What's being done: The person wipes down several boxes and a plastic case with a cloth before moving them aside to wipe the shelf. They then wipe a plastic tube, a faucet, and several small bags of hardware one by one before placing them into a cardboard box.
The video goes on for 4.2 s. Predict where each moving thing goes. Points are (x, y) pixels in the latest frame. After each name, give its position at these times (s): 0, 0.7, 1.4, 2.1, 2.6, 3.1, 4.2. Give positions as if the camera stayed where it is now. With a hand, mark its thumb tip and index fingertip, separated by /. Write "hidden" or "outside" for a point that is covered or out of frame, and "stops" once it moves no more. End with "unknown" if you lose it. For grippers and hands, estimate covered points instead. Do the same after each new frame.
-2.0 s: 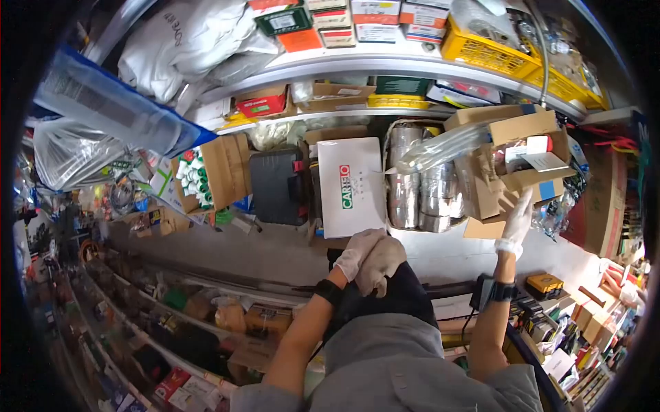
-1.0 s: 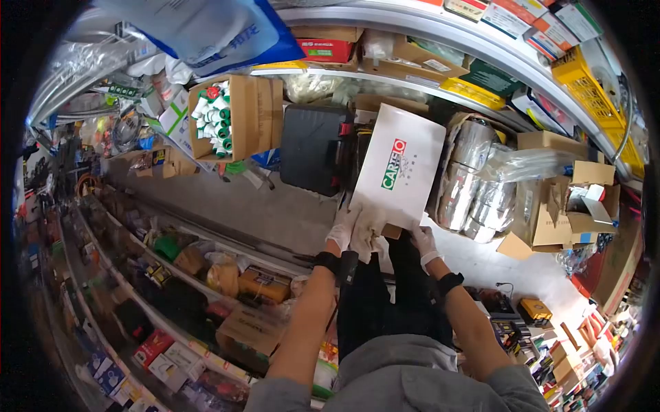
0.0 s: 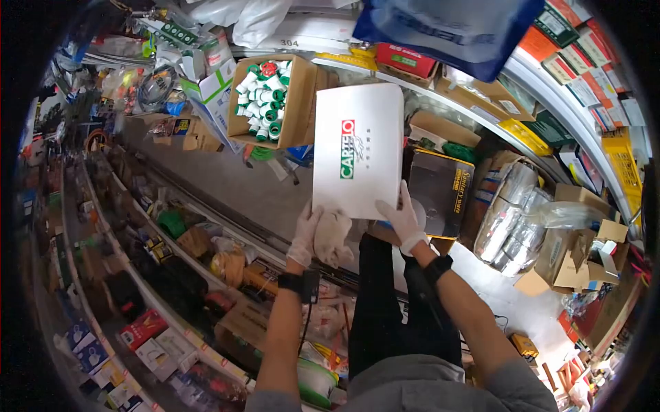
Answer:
white CARTELO box: (358, 150) (332, 126) (339, 172) stops
off-white wiping cloth: (332, 237) (307, 186) (315, 222) (403, 249) (408, 245) (399, 260) (307, 203)
black and yellow Sanitary ware box: (439, 193) (439, 193) (435, 193) (436, 190) (442, 187) (439, 192) (350, 126)
left hand: (317, 205)/(321, 202) (294, 165)/(291, 163) (320, 203)/(318, 198) (400, 226)/(405, 231) (412, 220)/(411, 222) (408, 230)/(405, 230) (305, 172)/(314, 170)
right hand: (377, 203)/(402, 183) (386, 221)/(392, 215) (445, 221)/(433, 225) (460, 230)/(448, 230) (458, 232)/(445, 230) (456, 231)/(445, 228) (373, 168)/(377, 156)

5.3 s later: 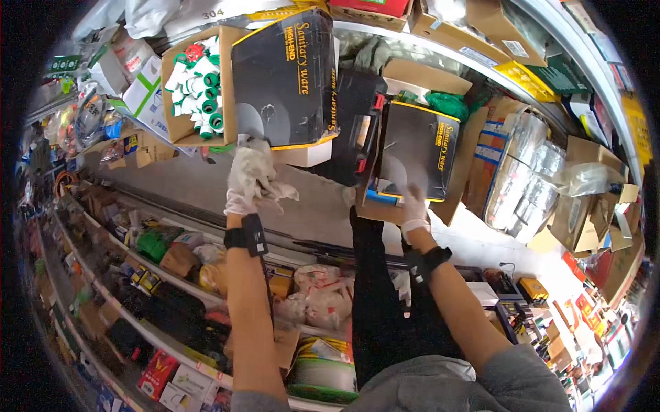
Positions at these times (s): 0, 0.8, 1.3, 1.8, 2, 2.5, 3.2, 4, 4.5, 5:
off-white wiping cloth: (262, 175) (393, 238) (390, 234) (409, 242) (401, 270) (405, 318) (398, 322) (399, 317) (400, 315) (382, 325)
black and yellow Sanitary ware box: (418, 152) (418, 151) (419, 149) (431, 173) (426, 197) (424, 245) (421, 253) (421, 248) (420, 243) (404, 250)
left hand: (259, 166)/(259, 157) (387, 212)/(390, 218) (385, 207)/(395, 212) (403, 212)/(418, 214) (393, 250)/(405, 247) (394, 302)/(410, 291) (385, 305)/(395, 298) (406, 303)/(403, 294) (379, 290)/(396, 288) (379, 304)/(385, 300)
right hand: (404, 187)/(407, 180) (418, 189)/(418, 185) (448, 187)/(436, 183) (453, 216)/(441, 212) (452, 236)/(441, 234) (450, 281)/(436, 281) (449, 286)/(433, 291) (449, 283)/(435, 289) (448, 280)/(432, 286) (449, 197)/(452, 186)

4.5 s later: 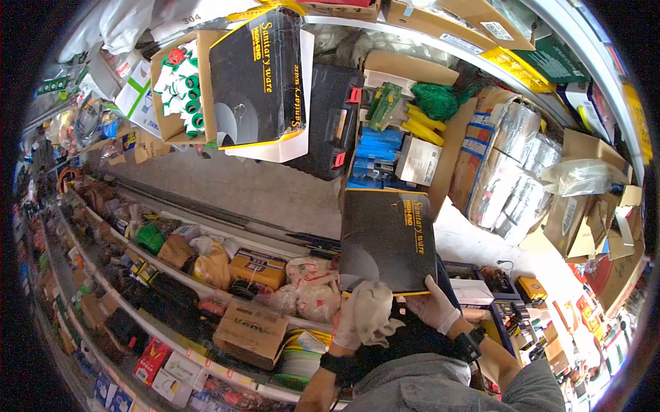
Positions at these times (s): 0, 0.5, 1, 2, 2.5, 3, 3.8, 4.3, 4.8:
off-white wiping cloth: (373, 313) (357, 321) (363, 320) (357, 319) (358, 318) (361, 317) stops
black and yellow Sanitary ware box: (389, 241) (373, 247) (371, 244) (361, 241) stops
small white carton: (419, 161) (419, 161) (410, 160) (406, 182) (397, 177) stops
yellow-handled tools in green packaging: (400, 112) (400, 112) (400, 112) (400, 112) (400, 112) (392, 108) (388, 101) (390, 99) (360, 103)
left hand: (353, 286)/(370, 285) (353, 300)/(362, 297) (347, 295)/(356, 297) (346, 294)/(341, 292) (347, 294)/(347, 292) (351, 294)/(353, 298) (351, 291)/(347, 289) (352, 292)/(347, 290) (354, 296)/(351, 294)
right hand: (427, 279)/(411, 284) (430, 192)/(434, 181) (419, 162)/(420, 139) (415, 210)/(412, 206) (417, 140)/(423, 117) (404, 123)/(412, 99) (405, 118)/(415, 108) (415, 111)/(426, 105) (382, 144)/(379, 127)

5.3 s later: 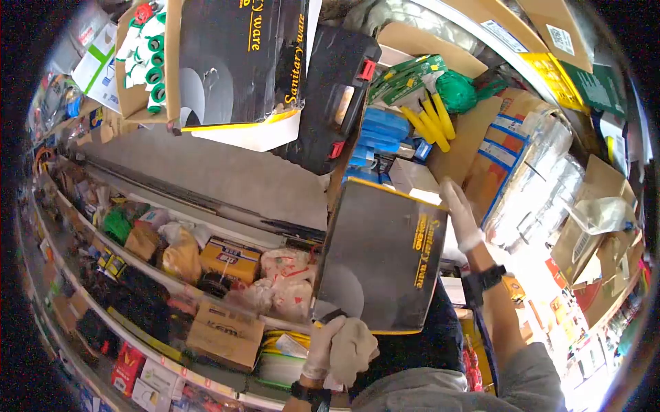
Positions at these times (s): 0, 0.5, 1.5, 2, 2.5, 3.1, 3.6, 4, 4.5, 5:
white CARTELO box: (260, 138) (260, 138) (260, 138) (260, 138) (260, 138) (260, 138) (239, 61) (250, 62) (242, 58) (417, 141)
off-white wiping cloth: (353, 349) (391, 243) (365, 263) (293, 228) (248, 215) (258, 174) (212, 170) (218, 161) (228, 185) (343, 288)
black and yellow Sanitary ware box: (240, 58) (240, 58) (240, 58) (230, 45) (266, 71) (412, 147) (410, 148) (396, 142) (396, 142) hidden
black and yellow Sanitary ware box: (382, 256) (429, 168) (391, 138) (391, 138) (391, 138) hidden hidden hidden hidden hidden
left hand: (342, 317)/(356, 324) (383, 229)/(382, 201) (349, 233)/(363, 232) (316, 240)/(302, 205) (285, 230)/(269, 202) (268, 163)/(263, 154) (207, 144)/(223, 145) (209, 121)/(229, 127) (202, 139)/(213, 131) (324, 229)/(312, 208)
right hand: (445, 192)/(444, 178) (471, 183)/(492, 164) (402, 212)/(411, 189) (255, 84)/(301, 64) (372, 151)/(363, 122) (447, 214)/(446, 202) (437, 187)/(449, 176) (275, 133)/(310, 95) (270, 121)/(309, 83) (422, 241)/(441, 217)

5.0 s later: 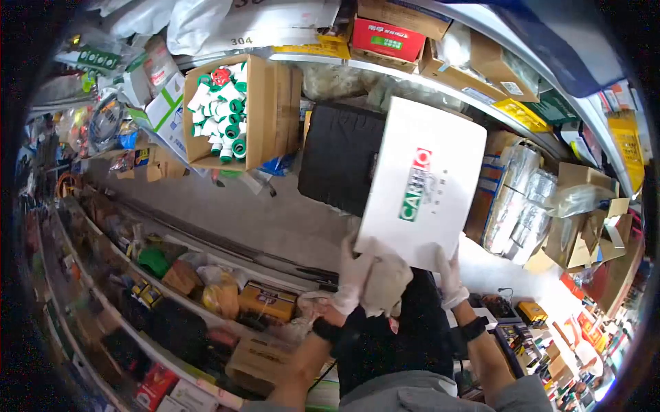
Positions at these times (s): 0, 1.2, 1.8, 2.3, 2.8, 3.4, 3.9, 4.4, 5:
white CARTELO box: (425, 183) (452, 195) stops
off-white wiping cloth: (386, 285) (557, 320) (550, 381) (586, 167) (538, 33) (595, 102) (585, 91) (616, 120) hidden
left hand: (372, 243)/(361, 233) (569, 337)/(562, 292) (559, 399)/(574, 349) (581, 182)/(595, 132) (543, 43)/(537, 23) (601, 115)/(597, 107) (589, 97)/(586, 95) (611, 136)/(618, 126) unknown
right hand: (437, 251)/(449, 235) (547, 317)/(550, 287) (560, 378)/(579, 340) (587, 333)/(592, 306) (592, 293)/(588, 281) (583, 297)/(582, 286) (587, 303)/(585, 293) (583, 310)/(582, 300) (582, 319)/(582, 308)

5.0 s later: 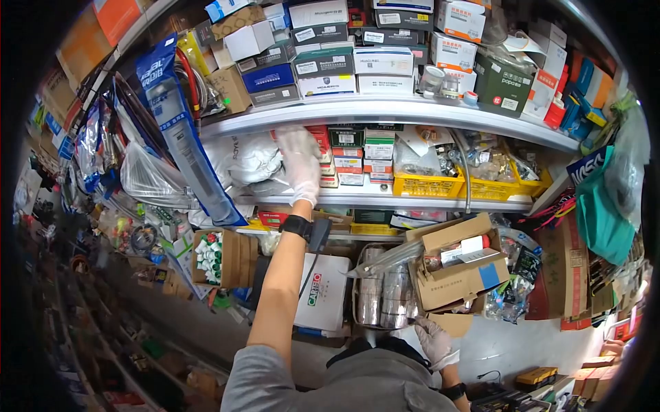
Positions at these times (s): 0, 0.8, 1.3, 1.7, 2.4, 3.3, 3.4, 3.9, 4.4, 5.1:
off-white wiping cloth: (296, 143) (350, 150) (388, 281) (375, 302) (335, 295) (359, 120) (335, 124) (296, 128) (416, 133) (329, 297)
left hand: (308, 153)/(302, 131) (346, 166)/(356, 142) (389, 294)/(385, 267) (359, 297)/(367, 283) (324, 297)/(337, 290) (301, 327)/(304, 316) (304, 328)/(307, 317) (310, 320)/(314, 312) (322, 314)/(329, 309) (306, 298)/(324, 282)
right hand: (417, 328)/(418, 321) (423, 329)/(425, 321) (402, 293)/(402, 276) (402, 286)/(392, 276) (352, 319)/(379, 279) (365, 132)/(370, 101) (342, 134)/(340, 106) (305, 142)/(295, 113) (427, 144)/(430, 112) (331, 288)/(321, 242)

